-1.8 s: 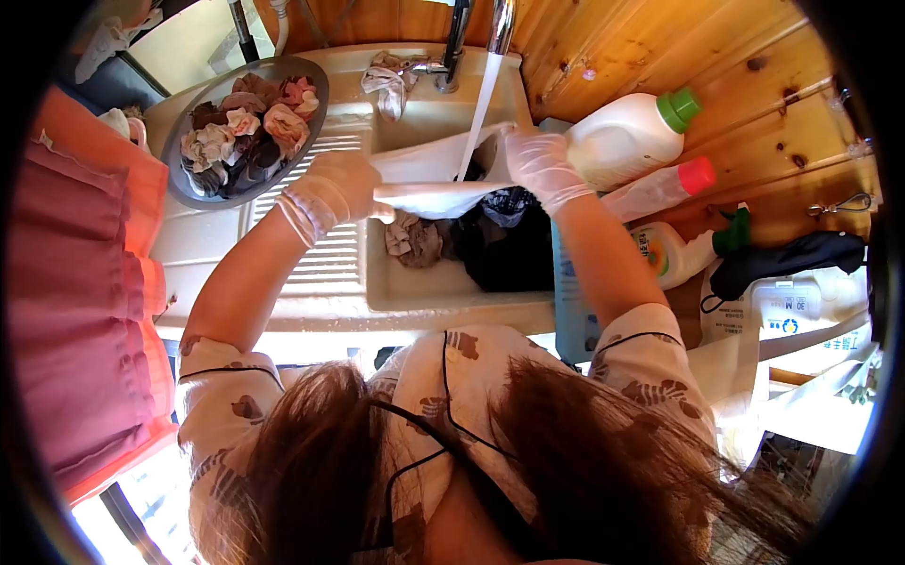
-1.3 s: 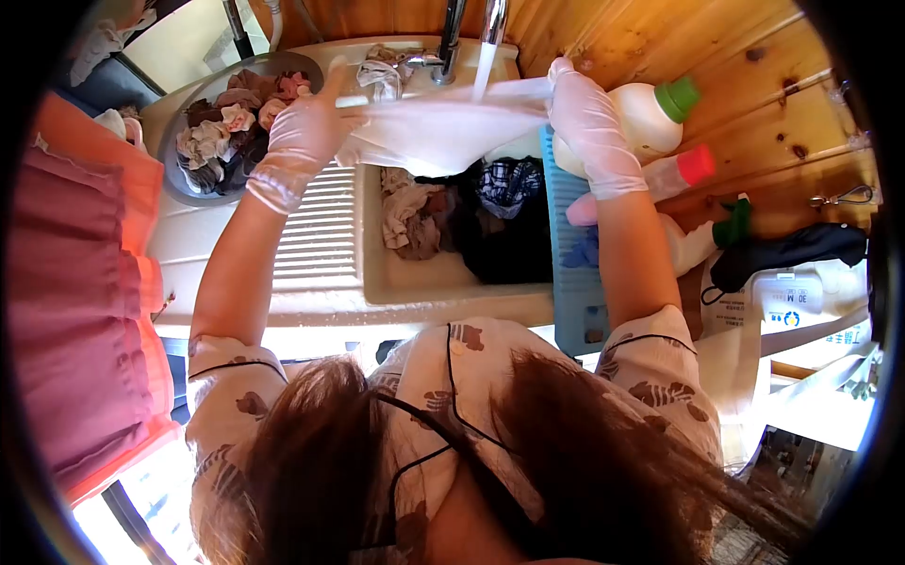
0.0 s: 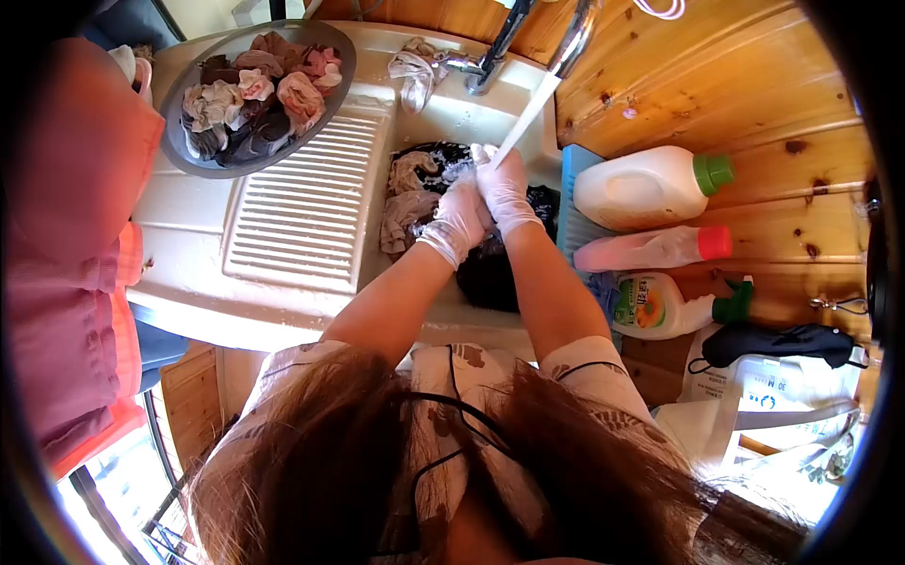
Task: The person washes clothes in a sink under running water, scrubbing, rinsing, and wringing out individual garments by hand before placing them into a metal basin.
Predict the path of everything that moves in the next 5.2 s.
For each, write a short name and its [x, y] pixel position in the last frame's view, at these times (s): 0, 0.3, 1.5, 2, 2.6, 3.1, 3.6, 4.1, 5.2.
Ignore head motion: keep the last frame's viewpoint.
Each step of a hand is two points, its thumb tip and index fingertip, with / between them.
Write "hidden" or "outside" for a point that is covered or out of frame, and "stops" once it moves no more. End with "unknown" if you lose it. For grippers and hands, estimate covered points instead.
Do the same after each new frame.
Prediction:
pale pink garment: [478, 186] [466, 188] [456, 209] [277, 94] [294, 83] stops
black garment: [489, 277] [489, 277] [489, 277] [489, 277] [479, 231] [490, 236] [476, 229] [483, 258] [476, 269]
left hand: [472, 171]/[493, 164] [469, 171]/[480, 167] [443, 185]/[455, 190] [227, 50]/[232, 46] [252, 182]/[252, 166] [261, 223]/[264, 217] [250, 260]/[254, 253] stops
right hand: [469, 152]/[475, 162] [458, 161]/[465, 166] [451, 170]/[447, 186] [403, 170]/[406, 161] [413, 223]/[430, 197] [429, 233]/[450, 253] [437, 243]/[443, 241] [416, 242]/[433, 242] [416, 242]/[424, 227]

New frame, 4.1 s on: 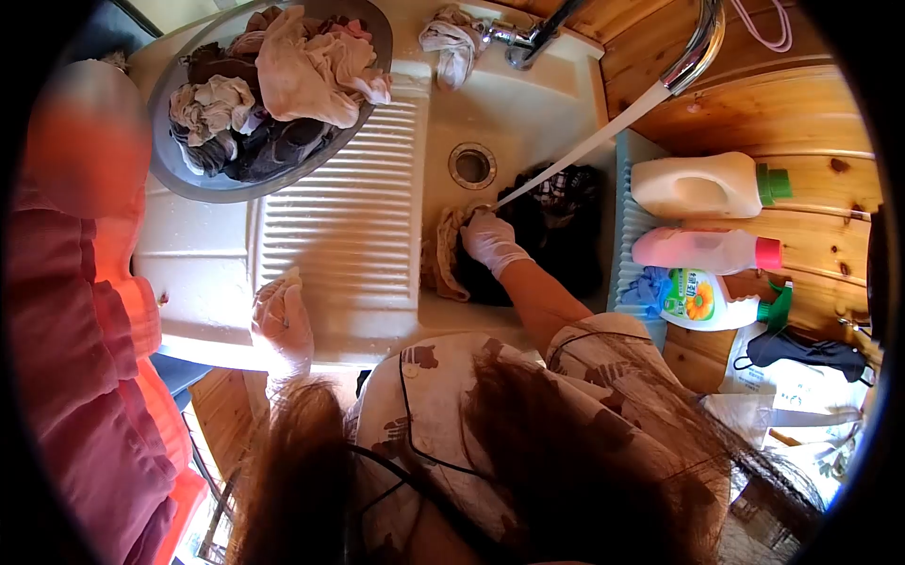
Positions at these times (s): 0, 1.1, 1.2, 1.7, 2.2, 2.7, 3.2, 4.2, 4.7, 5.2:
cream white garment: [450, 254] [450, 254] [462, 255] [499, 217] [642, 243] [601, 202] [637, 215] [658, 208] [578, 190] [554, 202]
black garment: [534, 247] [533, 266] stops
left hand: [288, 290]/[294, 283] [287, 294]/[293, 284] [287, 294]/[292, 284] [433, 254]/[431, 230] [625, 168]/[578, 88] [587, 103]/[579, 98] [531, 86]/[522, 81] [591, 40]/[608, 59] [507, 130]/[502, 135] [534, 161]/[550, 160]
right hand: [461, 232]/[477, 229] [460, 231]/[465, 212] [479, 237]/[482, 230] [492, 196]/[501, 189] [615, 141]/[601, 121] [580, 198]/[585, 189] [660, 150]/[646, 133] [584, 209]/[568, 148] [584, 172]/[587, 136] [532, 150]/[537, 151]

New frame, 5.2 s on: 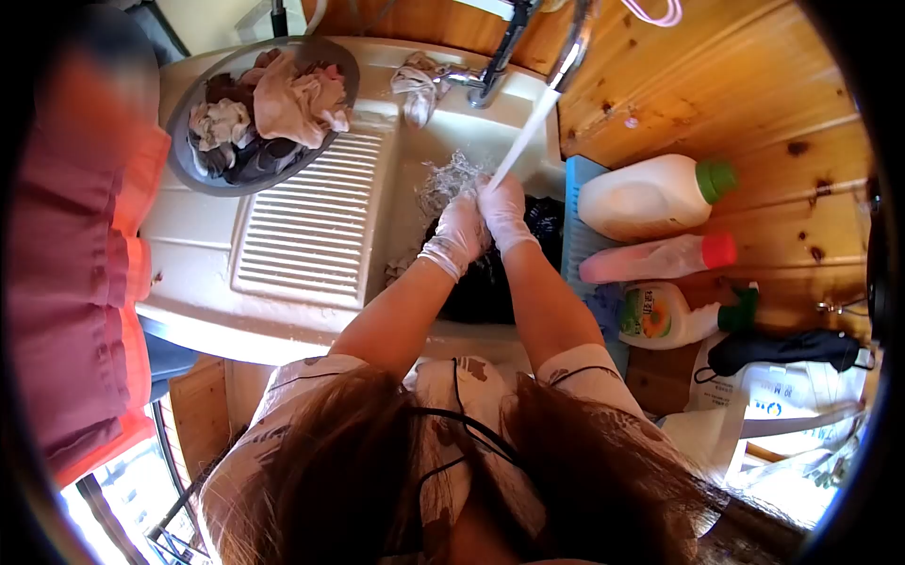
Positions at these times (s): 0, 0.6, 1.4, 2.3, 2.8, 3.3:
cream white garment: [479, 212] [455, 212] [477, 205] [475, 207] [506, 233] [488, 255]
left hand: [478, 185]/[495, 185] [446, 179]/[456, 186] [456, 194]/[460, 206] [457, 162]/[498, 167] [489, 217]/[518, 202] [500, 247]/[495, 257]
right hand: [476, 175]/[483, 177] [439, 207]/[456, 211] [476, 177]/[483, 178] [485, 193]/[484, 180] [560, 210]/[520, 177] [465, 194]/[473, 192]

